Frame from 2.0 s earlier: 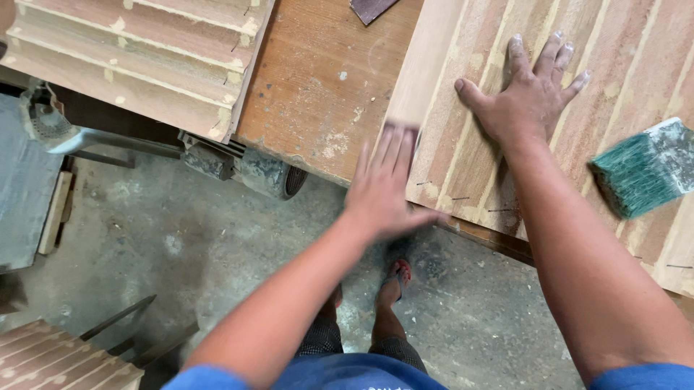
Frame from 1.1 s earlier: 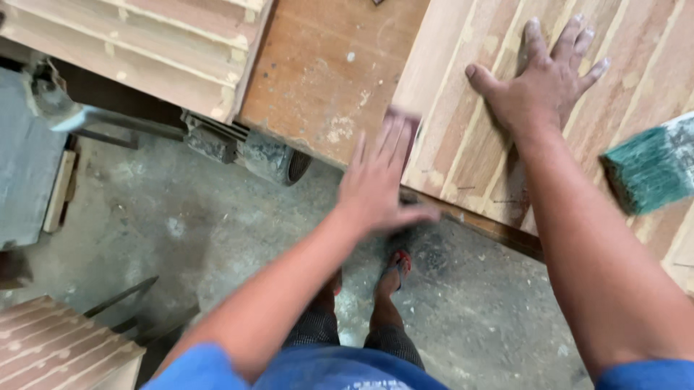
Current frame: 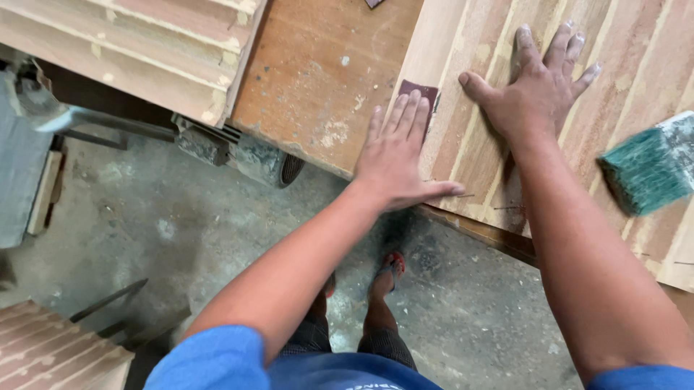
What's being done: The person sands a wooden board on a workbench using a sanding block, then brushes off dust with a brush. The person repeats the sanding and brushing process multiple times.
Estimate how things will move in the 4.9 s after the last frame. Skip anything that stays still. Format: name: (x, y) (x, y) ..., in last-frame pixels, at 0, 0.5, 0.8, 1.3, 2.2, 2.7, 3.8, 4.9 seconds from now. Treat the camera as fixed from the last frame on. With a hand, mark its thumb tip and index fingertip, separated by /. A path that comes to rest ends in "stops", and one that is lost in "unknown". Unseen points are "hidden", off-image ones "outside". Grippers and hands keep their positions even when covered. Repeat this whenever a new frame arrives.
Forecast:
maroon sandpaper sanding block: (414, 110) (395, 175) (416, 100) (395, 161) (402, 132) (380, 179) (380, 179) (425, 77)
left hand: (466, 202)/(423, 108) (452, 246)/(412, 148) (475, 193)/(426, 99) (446, 227)/(410, 139) (465, 205)/(419, 127) (448, 242)/(402, 161) (445, 237)/(398, 158) (488, 136)/(437, 69)

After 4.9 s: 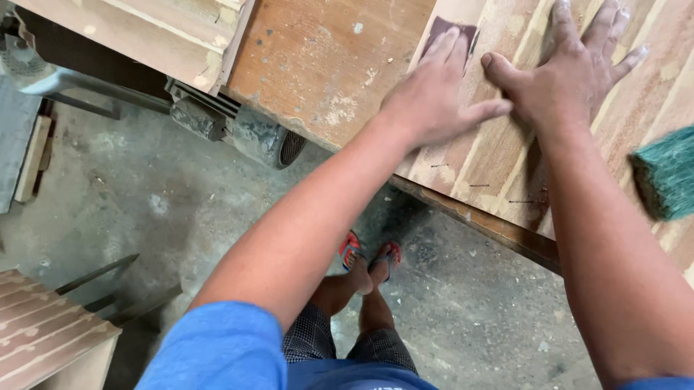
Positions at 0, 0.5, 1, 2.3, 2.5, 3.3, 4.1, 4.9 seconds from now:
maroon sandpaper sanding block: (448, 47) (421, 103) (398, 160) (402, 158) (452, 42) (419, 104) (400, 152) (427, 103)
left hand: (514, 118)/(462, 38) (483, 199)/(435, 99) (456, 244)/(423, 139) (452, 247)/(423, 141) (507, 150)/(464, 46) (473, 198)/(433, 96) (461, 227)/(422, 128) (484, 191)/(449, 80)

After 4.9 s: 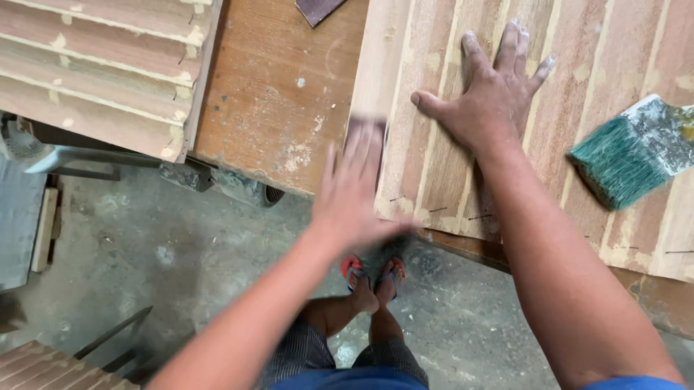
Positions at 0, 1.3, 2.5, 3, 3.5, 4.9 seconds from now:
maroon sandpaper sanding block: (364, 147) (448, 199) (358, 199) (360, 203) (362, 184) (364, 94)
left hand: (431, 218)/(380, 123) (321, 187)/(367, 154) unknown
right hand: (416, 99)/(468, 36) (424, 197)/(448, 187) (330, 214)/(344, 188) (288, 222)/(349, 189) (285, 221)/(348, 175) (279, 120)/(352, 69)

